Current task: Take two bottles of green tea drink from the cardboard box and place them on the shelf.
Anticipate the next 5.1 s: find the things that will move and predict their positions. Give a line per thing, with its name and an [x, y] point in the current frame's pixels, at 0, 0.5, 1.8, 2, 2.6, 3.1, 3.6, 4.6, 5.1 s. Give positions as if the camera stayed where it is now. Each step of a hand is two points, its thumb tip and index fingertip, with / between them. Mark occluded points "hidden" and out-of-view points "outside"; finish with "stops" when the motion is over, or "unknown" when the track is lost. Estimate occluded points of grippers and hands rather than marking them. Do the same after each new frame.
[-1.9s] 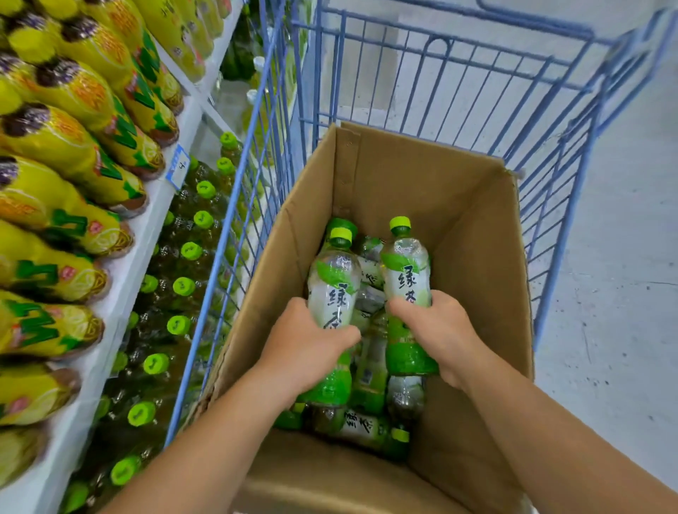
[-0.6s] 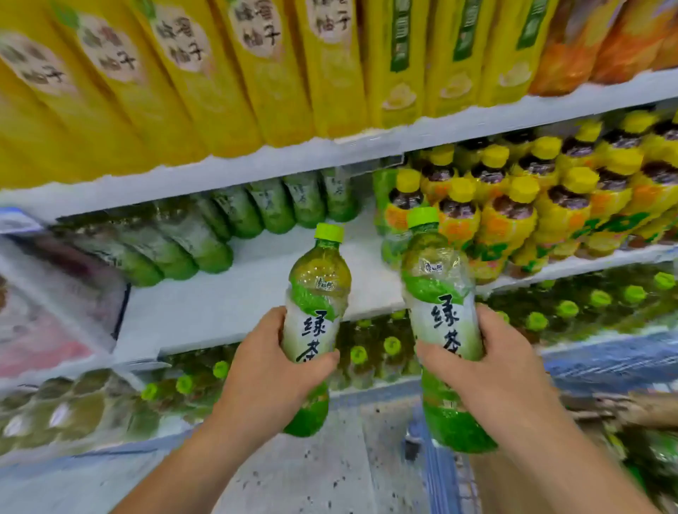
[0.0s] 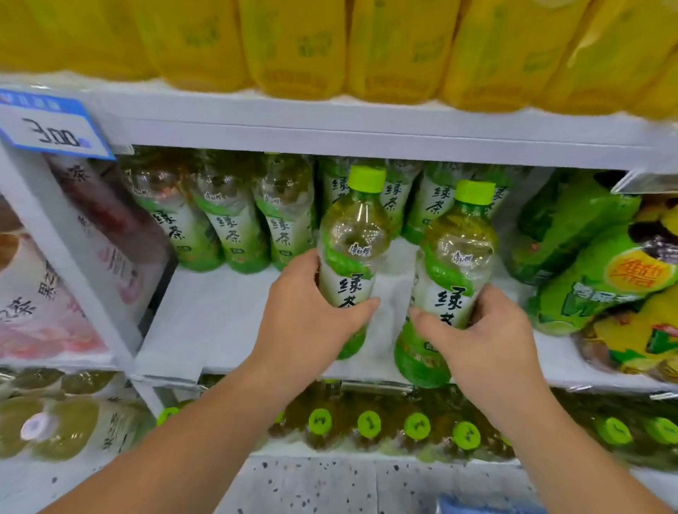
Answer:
green tea bottle: [351, 260] [329, 258] [343, 210] [342, 209] [341, 202] [341, 231] stops
green tea bottle: [447, 284] [435, 290] [405, 217] [402, 214] [402, 207] [396, 228] stops
left hand: [378, 302]/[351, 269] [359, 311]/[333, 273] [342, 277]/[319, 275] [340, 275]/[319, 273] [340, 270]/[317, 265] [330, 286]/[318, 265] [328, 316]/[311, 298] unknown
right hand: [410, 315]/[433, 300] [394, 323]/[413, 291] [385, 276]/[401, 248] [385, 272]/[403, 242] [386, 268]/[403, 241] [398, 271]/[405, 264] [409, 354]/[419, 344] unknown

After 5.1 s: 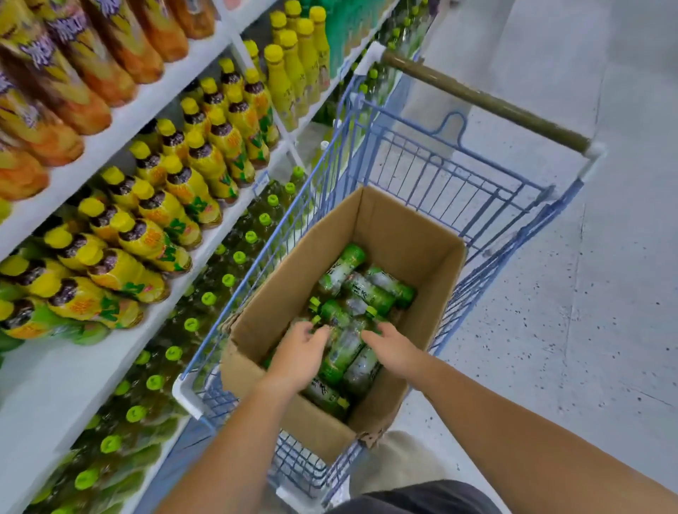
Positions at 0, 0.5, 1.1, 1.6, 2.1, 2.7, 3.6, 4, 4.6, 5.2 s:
green tea bottle: [343, 350] [343, 350] [344, 333] [326, 317] [319, 310] [321, 303] [252, 320] [38, 440] outside outside
green tea bottle: [366, 366] [366, 366] [365, 362] [366, 369] [358, 337] [362, 297] [311, 307] [123, 387] outside outside
left hand: [325, 321]/[315, 322] [345, 349]/[334, 336] [347, 345]/[333, 337] [334, 325]/[325, 326] [332, 319]/[320, 313] [337, 316]/[337, 310] [278, 327]/[264, 305] [90, 424]/[78, 406] outside [4, 422]/outside
right hand: [361, 326]/[378, 321] [366, 359]/[373, 361] [370, 360]/[379, 359] [371, 365]/[354, 357] [379, 335]/[360, 323] [351, 308]/[350, 299] [300, 308]/[303, 301] [121, 389]/[126, 372] [16, 430]/[28, 406] [24, 408]/[16, 372]

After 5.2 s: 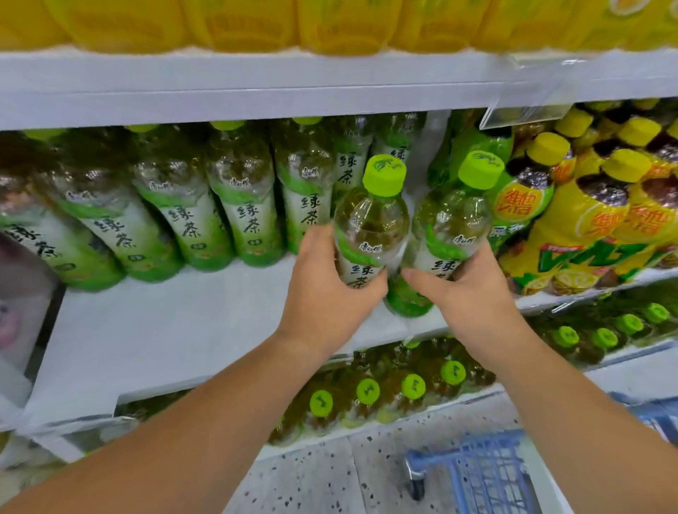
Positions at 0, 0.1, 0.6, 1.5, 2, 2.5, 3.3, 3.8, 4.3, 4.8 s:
green tea bottle: [370, 228] [366, 225] [364, 232] [366, 189] [362, 183] [359, 180] [364, 193] stops
green tea bottle: [443, 235] [440, 236] [437, 231] [423, 182] [421, 177] [417, 174] [417, 186] stops
left hand: [387, 271]/[360, 235] [388, 274]/[364, 233] [362, 296]/[338, 270] [365, 250]/[338, 262] [363, 238]/[340, 254] [361, 234]/[346, 258] [367, 252]/[346, 249] [424, 342]/[387, 341] unknown
right hand: [401, 274]/[425, 231] [403, 273]/[422, 233] [393, 293]/[420, 270] [390, 243]/[408, 232] [396, 236]/[417, 216] [398, 234]/[418, 213] [408, 254]/[419, 250] [526, 403]/[517, 383] unknown

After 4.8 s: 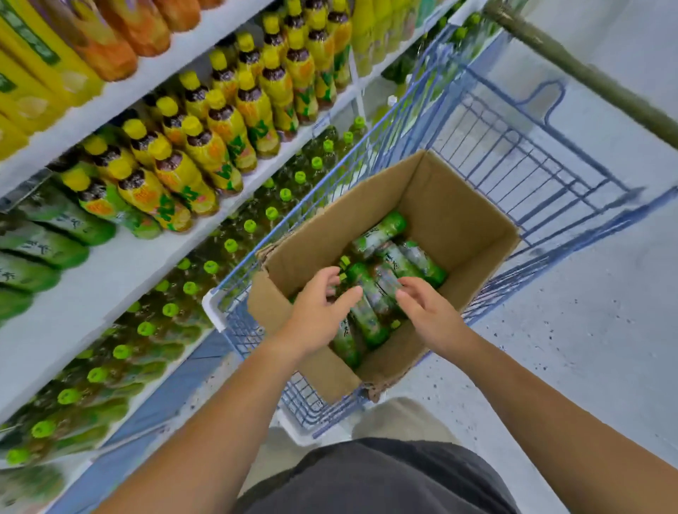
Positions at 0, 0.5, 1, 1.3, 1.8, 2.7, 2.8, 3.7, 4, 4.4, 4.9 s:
green tea bottle with red promo print: hidden [361, 314] [361, 314] [356, 310] [356, 318] [360, 291] [358, 286] [117, 442] outside outside outside
green tea bottle: [388, 288] [388, 288] [388, 288] [389, 282] [386, 287] [414, 255] [417, 252] [235, 354] outside outside outside
left hand: [358, 288]/[340, 271] [379, 276]/[356, 277] [376, 292]/[360, 306] [371, 311]/[353, 308] [368, 314]/[342, 315] [380, 286]/[364, 291] [376, 282]/[363, 284] [159, 465]/[93, 480] outside outside outside
right hand: [396, 290]/[396, 276] [400, 265]/[404, 260] [387, 275]/[396, 273] [388, 284]/[397, 286] [379, 293]/[390, 284] [397, 267]/[399, 262] [399, 264]/[399, 259] [200, 374]/[211, 329] outside/[2, 500] outside outside

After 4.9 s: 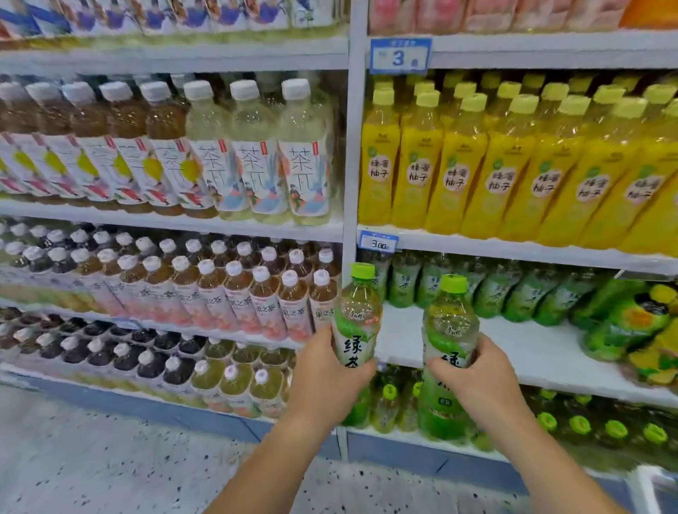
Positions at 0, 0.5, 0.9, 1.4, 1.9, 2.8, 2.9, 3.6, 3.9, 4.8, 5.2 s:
green tea bottle with red promo print: [356, 341] [379, 300] [375, 300] [375, 285] [375, 277] [374, 284] [375, 287] stops
green tea bottle: [448, 357] [423, 309] [418, 315] [412, 300] [407, 292] stops
left hand: [379, 359]/[362, 338] [392, 315]/[379, 309] [389, 320]/[374, 306] [387, 318]/[365, 308] [384, 312]/[363, 292] [381, 321]/[366, 301] [382, 323]/[371, 308] [394, 372]/[384, 362] [423, 430]/[406, 416] outside outside
right hand: [427, 355]/[441, 339] [408, 308]/[419, 299] [402, 319]/[416, 307] [401, 321]/[416, 315] [397, 321]/[409, 301] [395, 322]/[408, 307] [397, 321]/[408, 310] [444, 366]/[445, 356] [500, 438]/[487, 434] unknown

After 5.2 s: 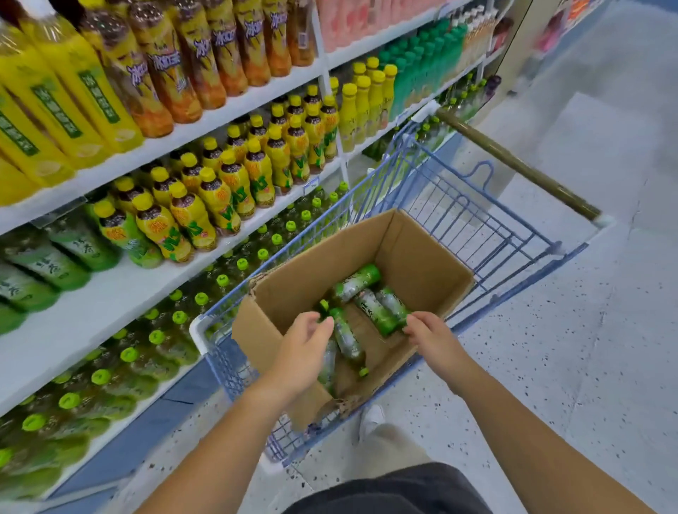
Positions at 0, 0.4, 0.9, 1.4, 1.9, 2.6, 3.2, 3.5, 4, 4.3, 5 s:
green tea bottle: [346, 339] [346, 339] [346, 339] [351, 340] [341, 318] [343, 319] [291, 306] [150, 379] outside outside outside
green tea bottle with red promo print: [375, 312] [375, 312] [375, 312] [374, 312] [379, 321] [379, 298] [363, 262] [272, 294] outside outside outside
left hand: [331, 313]/[324, 310] [343, 312]/[335, 320] [337, 338]/[347, 316] [348, 329]/[357, 326] [352, 314]/[339, 315] [353, 311]/[343, 313] [304, 291]/[275, 290] [179, 351]/[151, 350] outside outside outside
right hand: [406, 311]/[405, 313] [392, 287]/[396, 289] [382, 307]/[386, 304] [367, 320]/[379, 315] [376, 330]/[376, 321] [368, 304]/[368, 301] [345, 270]/[344, 264] [245, 309]/[253, 293] outside outside outside

